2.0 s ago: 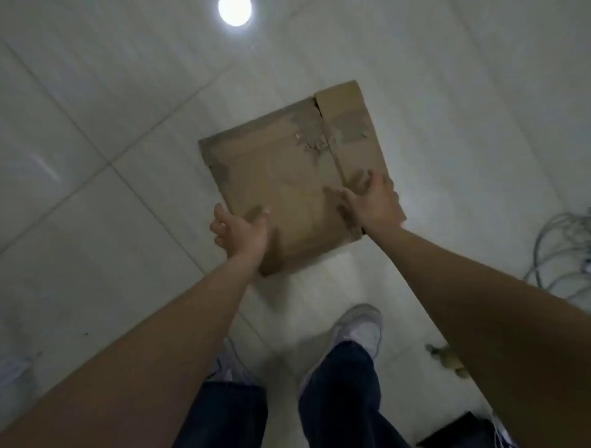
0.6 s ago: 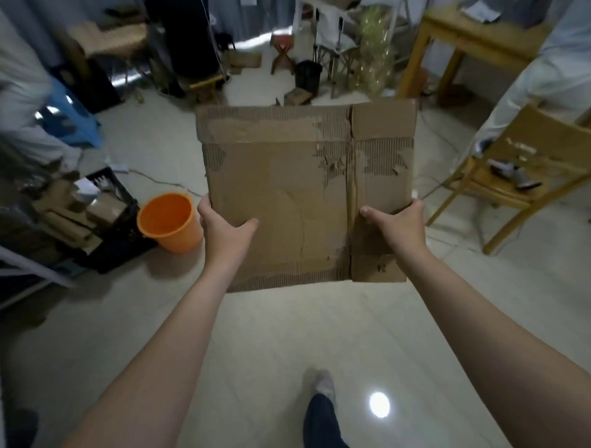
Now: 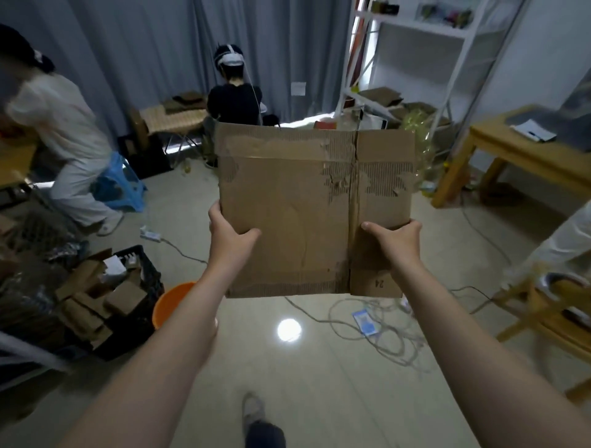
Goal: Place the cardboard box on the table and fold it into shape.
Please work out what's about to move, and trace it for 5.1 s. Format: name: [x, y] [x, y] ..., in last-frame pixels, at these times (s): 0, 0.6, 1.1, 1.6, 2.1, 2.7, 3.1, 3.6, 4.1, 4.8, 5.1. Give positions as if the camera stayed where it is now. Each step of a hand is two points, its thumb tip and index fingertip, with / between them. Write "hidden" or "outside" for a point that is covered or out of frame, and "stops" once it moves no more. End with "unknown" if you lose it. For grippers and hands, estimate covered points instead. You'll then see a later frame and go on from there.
brown cardboard box: [314, 211] [283, 117] [296, 78] [288, 55] [294, 40] [326, 31] [335, 25] [349, 27] [376, 43] [382, 61] [380, 73]
left hand: [256, 224]/[219, 197] [247, 120]/[229, 103] [270, 78]/[257, 66] [267, 57]/[257, 48] [277, 42]/[270, 34] [311, 30]/[306, 23] [320, 25]/[317, 18] [336, 26]/[337, 20] [365, 42]/[365, 38] [372, 60]/[371, 57] [372, 71]/[371, 70]
right hand: [362, 220]/[399, 220] [312, 126]/[338, 128] [317, 83]/[335, 87] [306, 57]/[322, 59] [310, 43]/[321, 44] [338, 34]/[348, 37] [347, 28]/[356, 30] [356, 31]/[363, 33] [380, 48]/[385, 50] [387, 64]/[392, 66] [384, 74]/[391, 78]

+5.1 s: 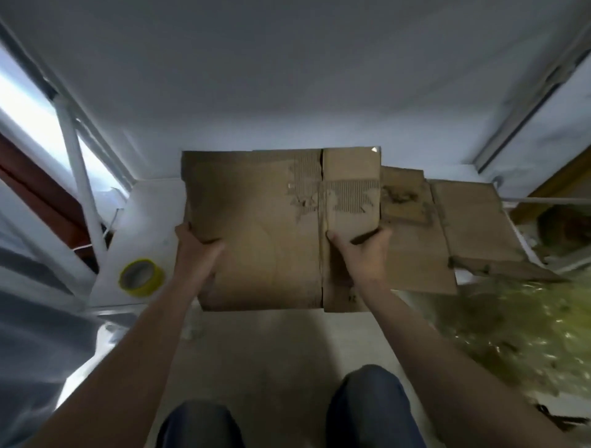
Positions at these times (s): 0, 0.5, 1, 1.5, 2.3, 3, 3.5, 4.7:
brown cardboard box: [282, 229] [279, 295] [265, 289] [233, 205] [224, 254] [223, 254] [230, 253] [226, 259]
left hand: [226, 241]/[196, 226] [222, 305]/[183, 297] [206, 298]/[160, 274] [206, 194]/[187, 178] [192, 217]/[198, 214] [174, 223]/[176, 212] [220, 250]/[175, 207] [173, 174]/[171, 158]
right hand: [327, 232]/[368, 227] [326, 315]/[379, 267] [302, 318]/[362, 251] [241, 228]/[284, 185] [229, 255]/[237, 195] [237, 241]/[257, 220] [247, 255]/[257, 225] [215, 262]/[233, 221]

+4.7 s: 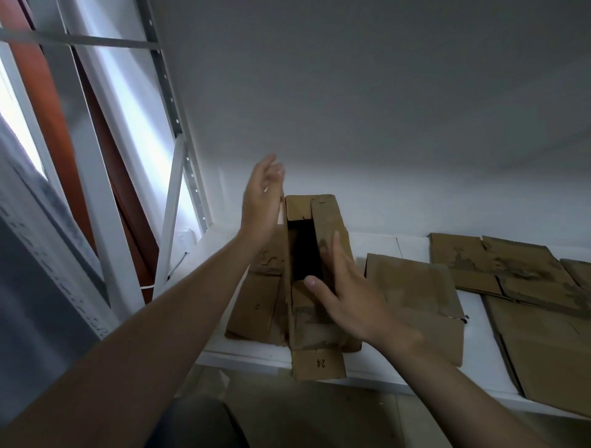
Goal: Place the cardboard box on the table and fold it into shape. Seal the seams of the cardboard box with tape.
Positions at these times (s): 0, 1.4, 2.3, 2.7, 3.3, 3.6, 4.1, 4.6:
brown cardboard box: [316, 282] [309, 290] [320, 293] [316, 291] [316, 294] [316, 293] [308, 283] [311, 277]
yellow tape roll: [195, 323] [195, 323] [195, 323] [200, 317] [207, 251] [283, 231] [292, 212] [301, 223]
left hand: [278, 168]/[277, 155] [253, 228]/[257, 214] [265, 257]/[270, 243] [213, 302]/[199, 293] [213, 254]/[212, 256] [279, 215]/[276, 231] [262, 213]/[268, 216] [275, 223]/[280, 235]
right hand: [308, 275]/[336, 229] [348, 312]/[319, 269] [305, 281]/[302, 249] [271, 272]/[281, 246] [275, 277]/[286, 240] [281, 272]/[294, 242] [292, 223]/[306, 229] [294, 205]/[310, 221]

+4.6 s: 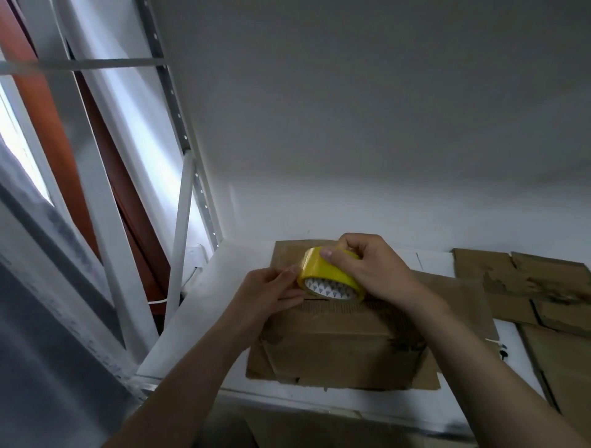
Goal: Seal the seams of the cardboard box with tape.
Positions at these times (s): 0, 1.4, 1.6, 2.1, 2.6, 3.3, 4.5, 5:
brown cardboard box: [342, 328] [339, 331] [344, 333] [339, 340] [327, 342] [330, 344] [352, 343] [354, 343]
yellow tape roll: [331, 274] [320, 281] [318, 286] [276, 293] [245, 300] [240, 306] [339, 301] [350, 306]
left hand: [297, 263]/[302, 273] [261, 251]/[260, 274] [251, 253]/[246, 272] [233, 284]/[232, 302] [260, 304]/[267, 320] [264, 297]/[264, 288] [287, 302]/[286, 270] [308, 337]/[296, 282]
right hand: [322, 248]/[338, 265] [341, 276]/[319, 235] [350, 273]/[320, 237] [326, 283]/[295, 253] [321, 285]/[288, 260] [328, 286]/[289, 256] [366, 278]/[344, 247] [364, 279]/[335, 253]

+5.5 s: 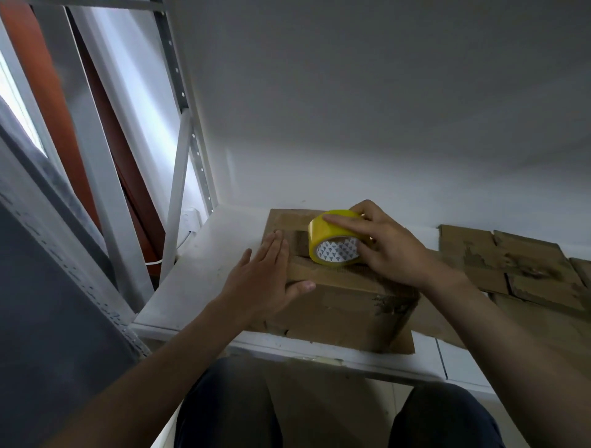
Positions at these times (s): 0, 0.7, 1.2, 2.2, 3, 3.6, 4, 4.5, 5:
brown cardboard box: [337, 294] [334, 293] [303, 281] [300, 281] [305, 279] [304, 281] [298, 281] [303, 272] [314, 267]
yellow tape roll: [338, 238] [393, 246] [347, 238] [346, 239] [392, 248] [398, 276] [385, 283] [382, 289] [351, 317]
left hand: [312, 284]/[285, 238] [302, 281]/[282, 231] [270, 267]/[246, 219] [319, 278]/[313, 238] [285, 255]/[255, 226] [286, 255]/[255, 225] [327, 263]/[300, 236] [358, 286]/[358, 250] [319, 280]/[340, 258]
right hand: [353, 240]/[327, 210] [406, 256]/[415, 220] [366, 245]/[353, 210] [360, 236]/[339, 201] [411, 242]/[376, 222] [415, 282]/[379, 262] [392, 292]/[370, 268] [379, 301]/[366, 270] [345, 267]/[332, 248]

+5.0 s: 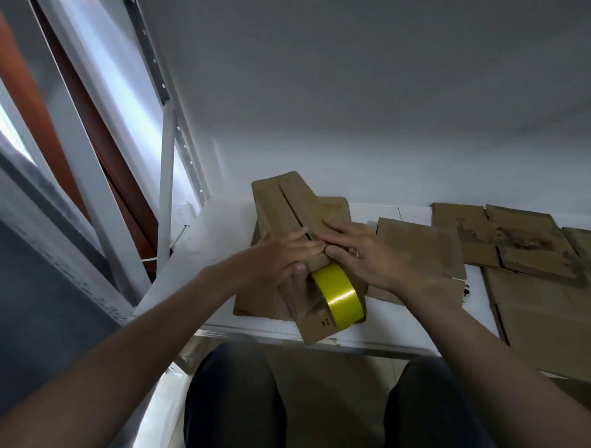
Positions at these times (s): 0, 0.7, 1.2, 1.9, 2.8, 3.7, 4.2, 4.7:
yellow tape roll: [338, 296] [338, 296] [306, 291] [305, 305] [307, 305] [311, 309] [307, 312] [300, 305]
small white box cutter: [466, 291] [466, 291] [466, 291] [466, 291] [472, 291] [488, 281] [336, 258] [300, 260]
left hand: [304, 262]/[325, 239] [276, 244]/[283, 238] [311, 265]/[307, 264] [305, 281]/[296, 275] [304, 283]/[281, 279] [305, 283]/[292, 285] [297, 275]/[300, 279] [296, 269]/[300, 267]
right hand: [330, 248]/[317, 230] [294, 238]/[293, 227] [297, 248]/[299, 230] [301, 264]/[299, 231] [468, 310]/[469, 296] [477, 281]/[475, 277] [327, 262]/[331, 247] [302, 260]/[294, 250]

